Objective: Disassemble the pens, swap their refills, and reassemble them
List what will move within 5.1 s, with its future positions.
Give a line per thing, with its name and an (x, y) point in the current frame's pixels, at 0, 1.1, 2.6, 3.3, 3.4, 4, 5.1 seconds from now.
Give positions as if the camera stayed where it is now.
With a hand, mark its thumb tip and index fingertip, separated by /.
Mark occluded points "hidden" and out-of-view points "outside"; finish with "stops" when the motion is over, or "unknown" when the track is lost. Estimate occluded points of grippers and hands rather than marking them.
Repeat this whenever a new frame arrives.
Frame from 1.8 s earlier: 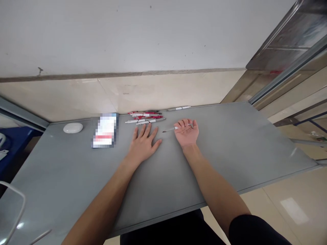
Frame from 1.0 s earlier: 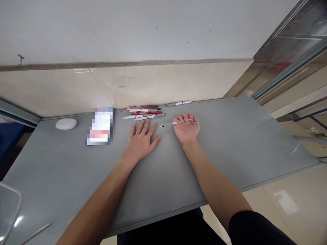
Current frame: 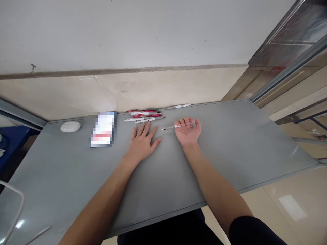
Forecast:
white pen with gray grip: (178, 126) (179, 126) (176, 127) (170, 129) (170, 129) hidden (173, 109)
right hand: (195, 119)/(193, 124) (194, 119)/(193, 123) (200, 117)/(188, 125) (187, 110)/(182, 109) (182, 112)/(179, 109) (168, 134)/(160, 134) (177, 107)/(172, 110)

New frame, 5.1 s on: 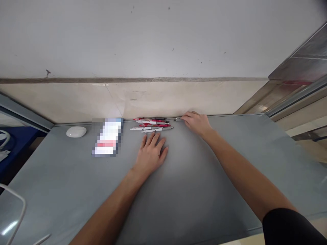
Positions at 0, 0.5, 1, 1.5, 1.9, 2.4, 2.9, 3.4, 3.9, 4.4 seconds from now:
white pen with gray grip: (183, 119) (185, 120) (190, 120) stops
white pen with gray grip: (157, 129) (157, 129) (157, 129) (157, 129) (157, 129) (160, 130) (159, 138) (168, 149) (167, 147) (168, 153)
left hand: (166, 148)/(166, 140) (166, 148)/(166, 139) (166, 149)/(165, 139) (164, 149)/(163, 139) (161, 138)/(163, 131) (156, 133)/(159, 133) (160, 139)/(163, 138) (168, 147)/(172, 149) (171, 148)/(172, 150) (172, 151)/(173, 157)
right hand: (187, 118)/(182, 120) (187, 119)/(182, 119) (178, 133)/(175, 129) (171, 152)/(168, 142) (171, 152)/(167, 143) (172, 153)/(168, 143) (172, 151)/(167, 143) (179, 131)/(173, 128) (176, 130)/(176, 130) (177, 133)/(178, 134)

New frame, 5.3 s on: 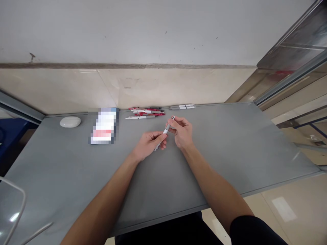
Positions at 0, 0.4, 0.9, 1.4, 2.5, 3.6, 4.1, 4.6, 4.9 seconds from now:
left hand: (167, 135)/(167, 143) (167, 134)/(169, 138) (166, 135)/(170, 140) (166, 136)/(167, 136) (165, 135)/(167, 135) (164, 135)/(166, 140) (166, 136)/(167, 142) (166, 137)/(167, 141) (165, 136)/(167, 138)

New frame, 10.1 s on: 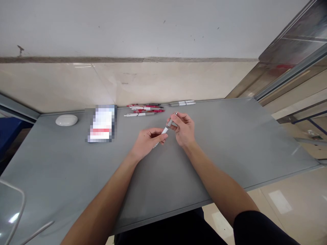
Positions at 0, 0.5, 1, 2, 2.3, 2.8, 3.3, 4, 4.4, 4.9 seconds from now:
left hand: (167, 135)/(167, 135) (168, 135)/(168, 143) (168, 135)/(168, 134) (170, 136)/(171, 140) (167, 134)/(166, 132) (169, 135)/(168, 136) (168, 135)/(167, 132) (168, 136)/(170, 136) (168, 135)/(169, 142) (168, 137)/(167, 135)

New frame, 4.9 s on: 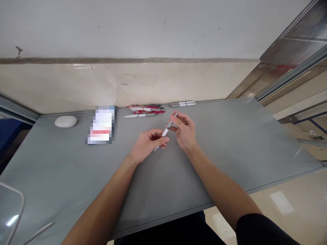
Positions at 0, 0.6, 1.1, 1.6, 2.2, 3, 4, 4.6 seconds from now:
left hand: (169, 138)/(168, 136) (168, 137)/(168, 146) (168, 139)/(170, 141) (169, 137)/(170, 138) (169, 137)/(172, 140) (169, 136)/(169, 134) (169, 137)/(170, 135) (168, 135)/(172, 140)

